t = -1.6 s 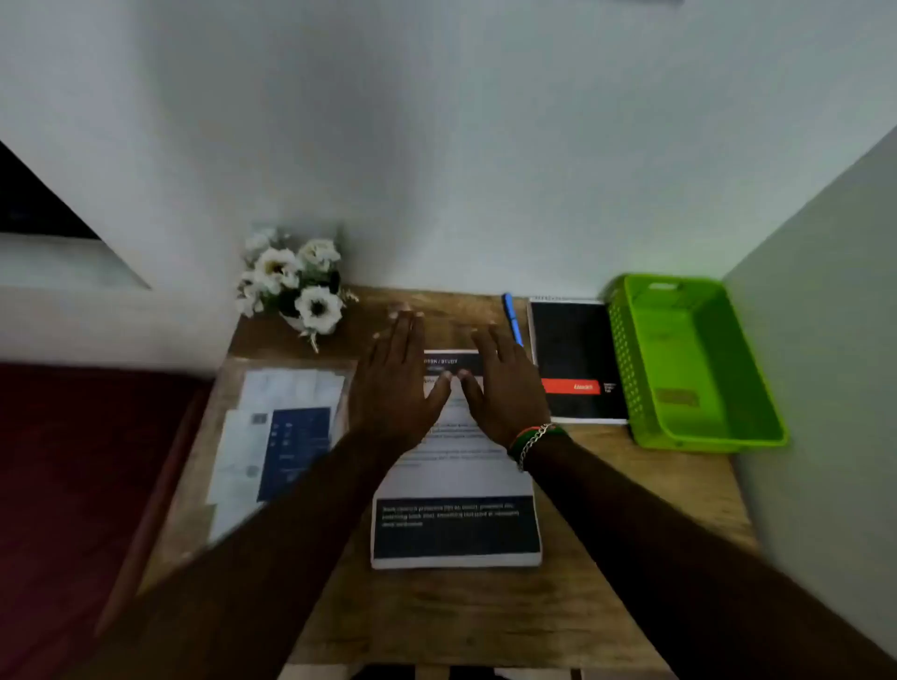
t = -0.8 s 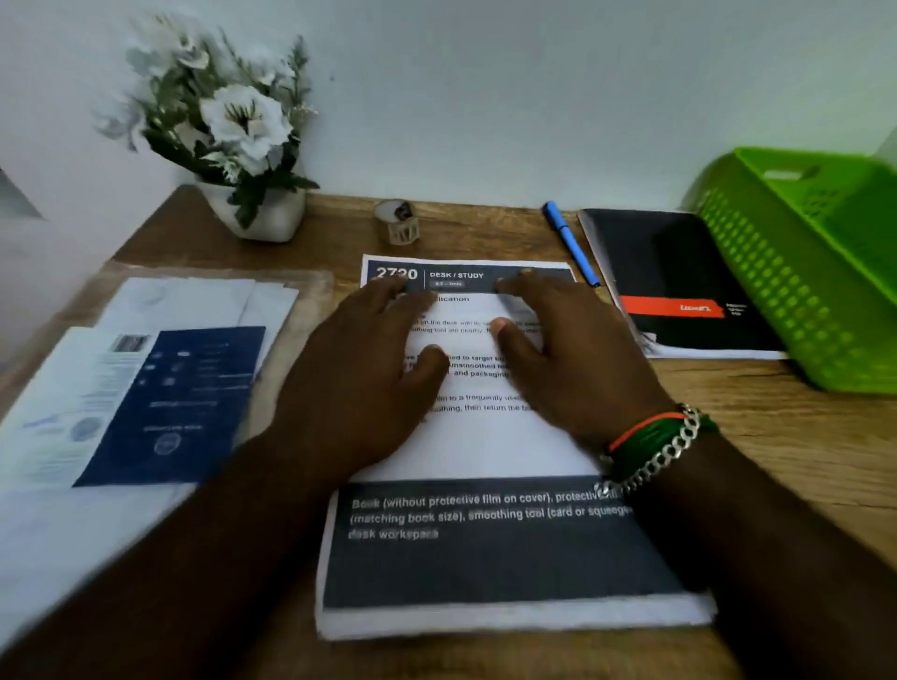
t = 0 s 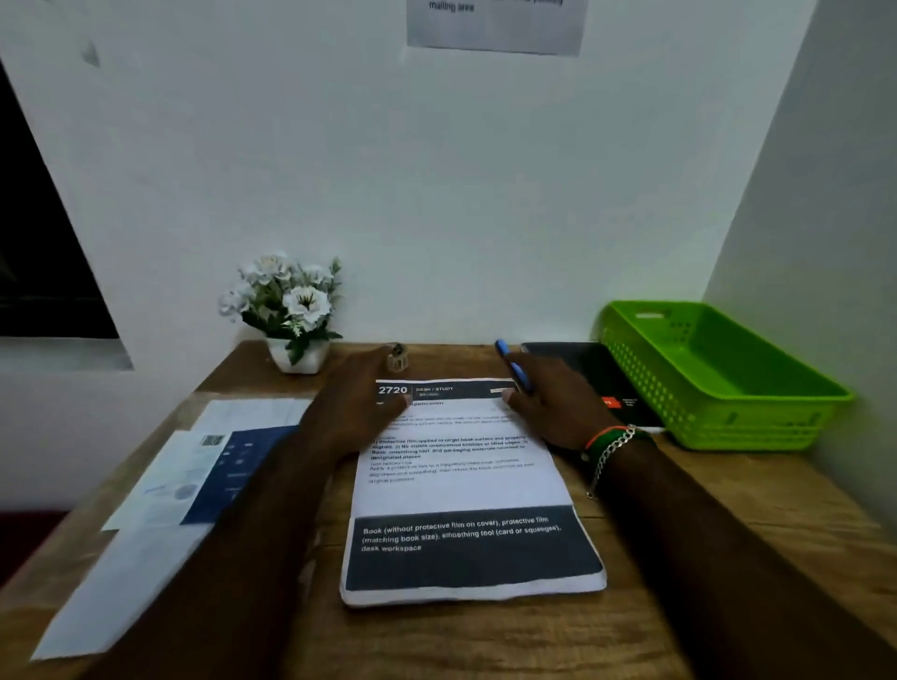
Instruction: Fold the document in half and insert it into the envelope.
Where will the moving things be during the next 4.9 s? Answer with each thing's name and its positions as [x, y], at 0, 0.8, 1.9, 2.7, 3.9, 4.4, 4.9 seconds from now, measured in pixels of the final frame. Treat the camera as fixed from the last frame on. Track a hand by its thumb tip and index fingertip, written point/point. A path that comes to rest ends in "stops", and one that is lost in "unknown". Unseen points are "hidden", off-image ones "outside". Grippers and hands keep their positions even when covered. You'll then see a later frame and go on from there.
printed paper document: [462, 474] [465, 475] [469, 492] [467, 492] [464, 481] [455, 454] [456, 473]
left hand: [409, 400]/[401, 361] [419, 420]/[405, 354] [450, 433]/[437, 407] [469, 442]/[431, 408] [427, 392]/[420, 396] [416, 382]/[408, 376] [441, 444]/[429, 428]
right hand: [506, 393]/[505, 358] [518, 404]/[504, 356] [500, 425]/[495, 420] [492, 435]/[490, 413] [486, 392]/[490, 399] [522, 374]/[532, 373] [474, 420]/[478, 415]

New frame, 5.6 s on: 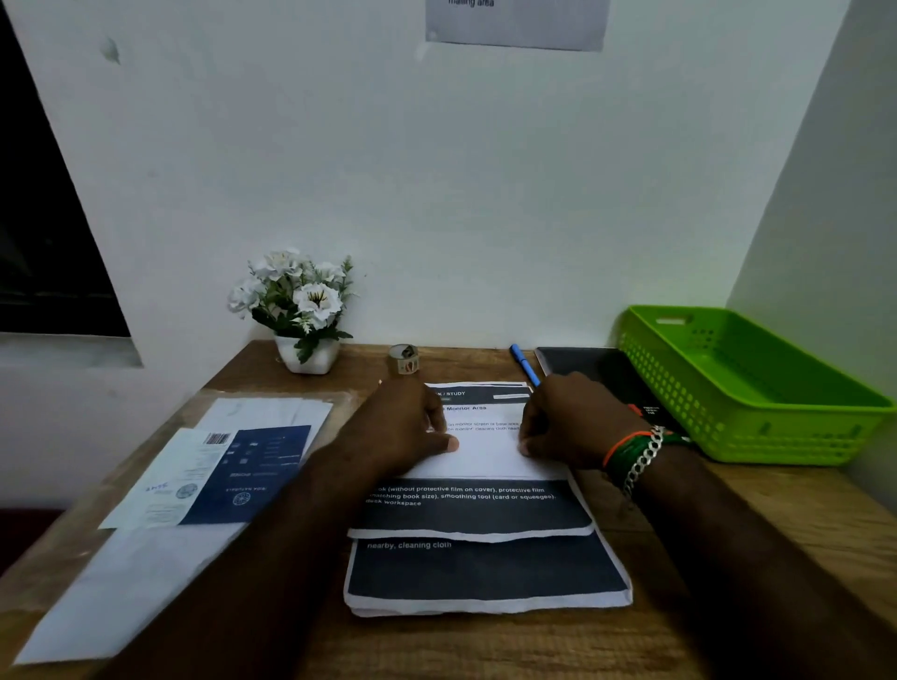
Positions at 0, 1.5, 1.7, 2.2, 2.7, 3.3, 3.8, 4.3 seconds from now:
printed paper document: [474, 480] [473, 473] [472, 473] [471, 466] [475, 458] [462, 434] [481, 427] [474, 430]
left hand: [459, 443]/[445, 431] [474, 450]/[444, 417] [475, 451]/[448, 418] [474, 437]/[459, 400] [451, 378]/[436, 382] [441, 380]/[431, 384] [454, 421]/[448, 412] [460, 458]/[452, 433]
right hand: [523, 446]/[524, 441] [492, 440]/[496, 420] [493, 443]/[502, 421] [486, 427]/[498, 411] [499, 394]/[503, 398] [527, 387]/[538, 390] [576, 422]/[573, 416] [505, 436]/[501, 404]

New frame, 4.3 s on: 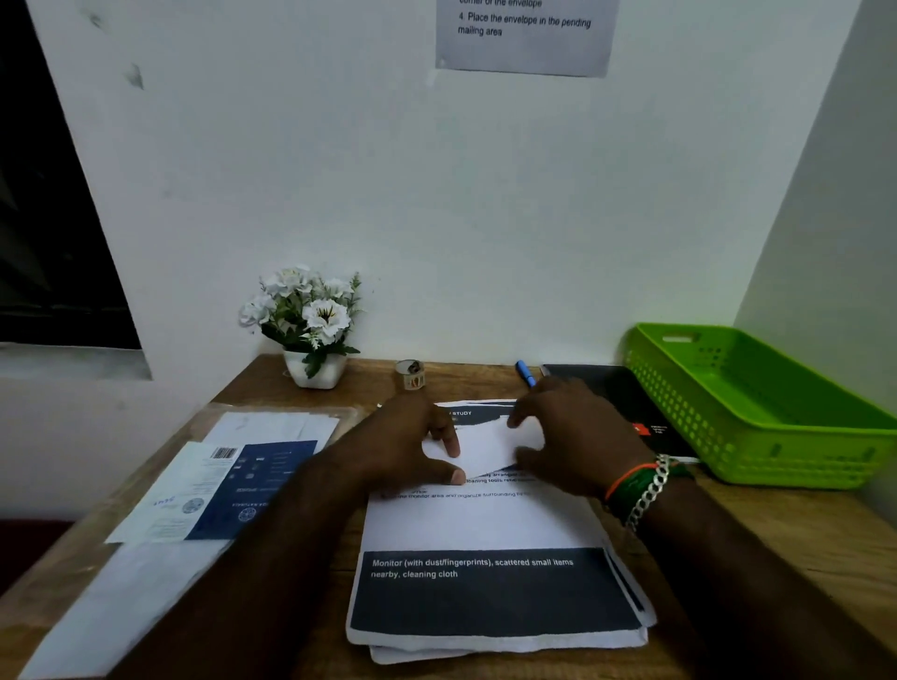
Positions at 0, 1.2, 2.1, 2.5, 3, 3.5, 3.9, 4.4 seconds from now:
printed paper document: [481, 449] [483, 455] [479, 454] [477, 450] [479, 451] [477, 460] [470, 482] [470, 482]
white envelope: [168, 552] [168, 552] [168, 552] [168, 552] [168, 552] [168, 552] [168, 552] [149, 593]
left hand: [466, 477]/[458, 451] [477, 466]/[462, 428] [458, 454]/[432, 420] [454, 437]/[436, 412] [430, 417]/[426, 421] [407, 432]/[413, 437] [248, 517]/[250, 493] [69, 589]/[126, 573]
right hand: [512, 454]/[507, 422] [506, 464]/[525, 460] [516, 440]/[517, 447] [505, 425]/[503, 412] [519, 418]/[521, 426] [514, 436]/[514, 436] [450, 490]/[452, 495] outside/[151, 641]

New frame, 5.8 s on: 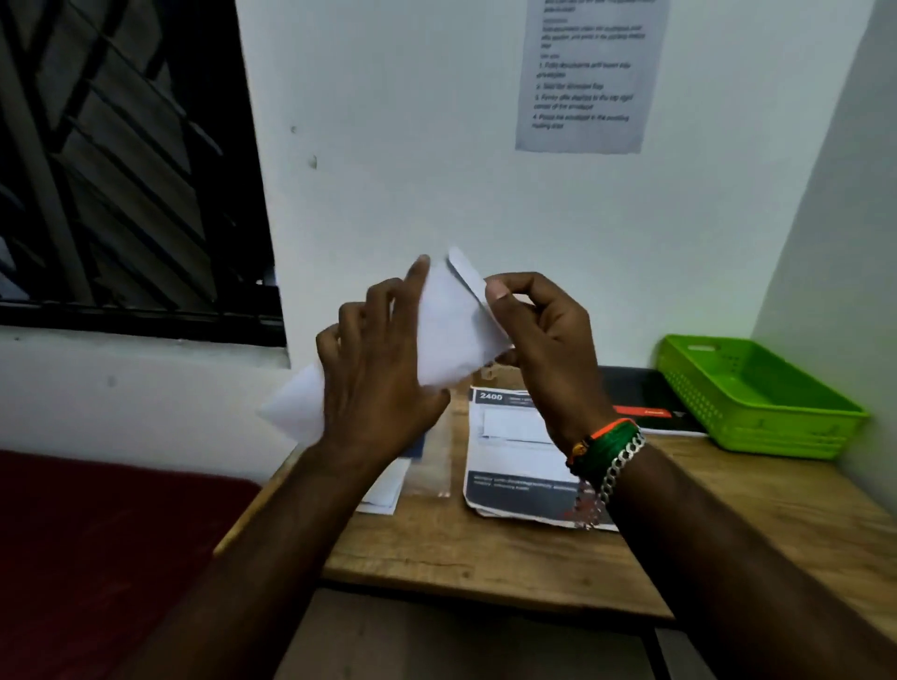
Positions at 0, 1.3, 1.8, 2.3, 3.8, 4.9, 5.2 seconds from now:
printed paper document: [526, 428] [526, 428] [526, 428] [526, 428] [526, 428] [599, 392] [608, 366]
white envelope: [399, 351] [476, 374] [488, 384] [491, 391] [494, 397] [462, 384] [452, 379]
left hand: [451, 388]/[415, 262] [478, 407]/[517, 335] [494, 425]/[526, 344] [509, 425]/[516, 353] [520, 434]/[513, 366] [488, 414]/[483, 355] [476, 402]/[465, 347]
right hand: [490, 291]/[481, 297] [558, 376]/[550, 371] [550, 386]/[545, 372] [548, 390]/[545, 376] [553, 396]/[549, 384] [624, 381]/[624, 388] [647, 360]/[644, 361]

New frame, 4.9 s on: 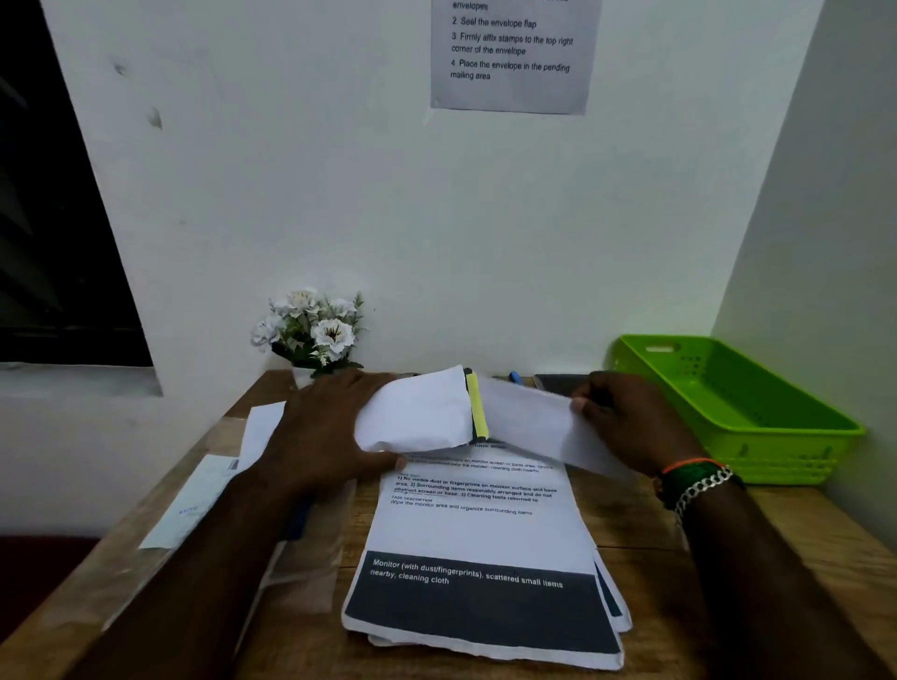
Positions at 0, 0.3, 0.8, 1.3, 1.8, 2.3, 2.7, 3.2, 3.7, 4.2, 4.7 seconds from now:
printed paper document: [547, 425] [557, 391] [551, 407] [555, 406] [556, 410] [546, 415] [547, 444] [526, 417] hidden hidden hidden
white envelope: [367, 421] [355, 413] [355, 411] [357, 409] [357, 412] [358, 411] [401, 435] [394, 426] [405, 434] [405, 429] [398, 422]
left hand: [401, 462]/[396, 378] [387, 445]/[373, 367] [394, 445]/[377, 363] [392, 447]/[378, 364] [396, 447]/[380, 363] [399, 445]/[380, 361] [432, 474]/[437, 382] [434, 463]/[424, 370] [447, 472]/[436, 374] [450, 472]/[439, 367] [451, 465]/[432, 359]
right hand: [577, 404]/[578, 413] [605, 376]/[602, 378] [593, 391]/[591, 394] [596, 391]/[596, 394] [591, 392]/[591, 395] [579, 395]/[579, 399] [531, 407]/[533, 402] [532, 391]/[542, 387] [500, 390]/[503, 395] [515, 404]/[527, 392] [505, 403]/[500, 402]

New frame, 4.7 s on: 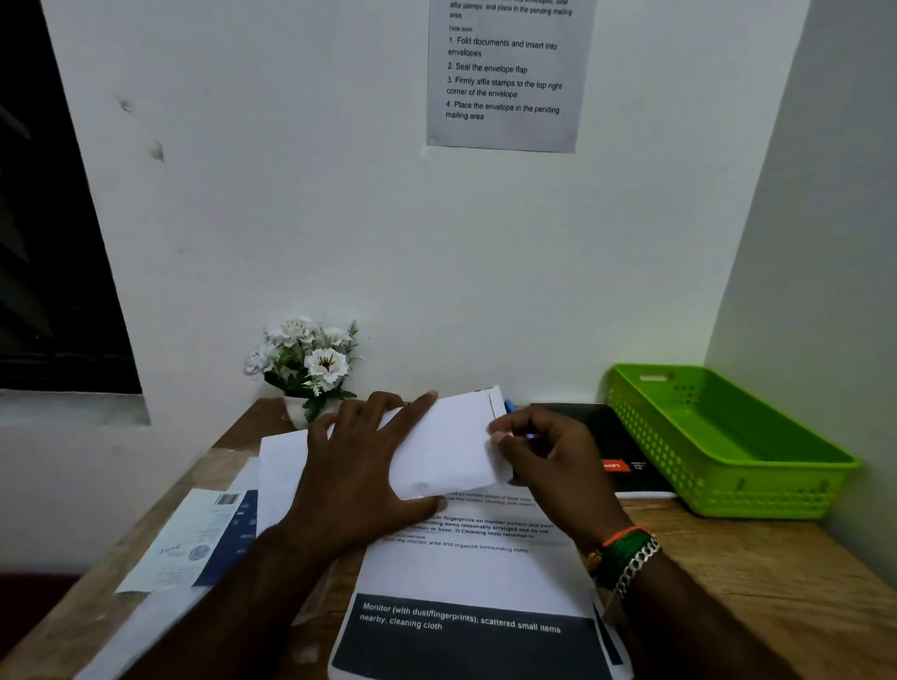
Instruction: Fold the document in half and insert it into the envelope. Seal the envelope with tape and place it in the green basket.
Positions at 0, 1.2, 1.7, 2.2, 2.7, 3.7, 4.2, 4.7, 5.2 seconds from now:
white envelope: [391, 456] [390, 448] [401, 436] [478, 413] [447, 424] [422, 491] [423, 496] [442, 501] [446, 498]
small tape roll: hidden hidden hidden hidden hidden [402, 414] [402, 414] [412, 408] [432, 404]
left hand: [445, 501]/[426, 391] [448, 492]/[418, 381] [464, 480]/[426, 372] [437, 399]/[452, 355] [396, 404]/[412, 378] [334, 453]/[339, 438] [318, 458]/[342, 423] [426, 419]/[402, 394] [440, 423]/[441, 377]
right hand: [499, 436]/[494, 435] [493, 440]/[518, 435] [506, 423]/[525, 420] [491, 422]/[506, 425] [483, 420]/[498, 401] [507, 502]/[515, 479] [503, 506]/[509, 491] [501, 501]/[508, 484] [496, 470]/[513, 467]

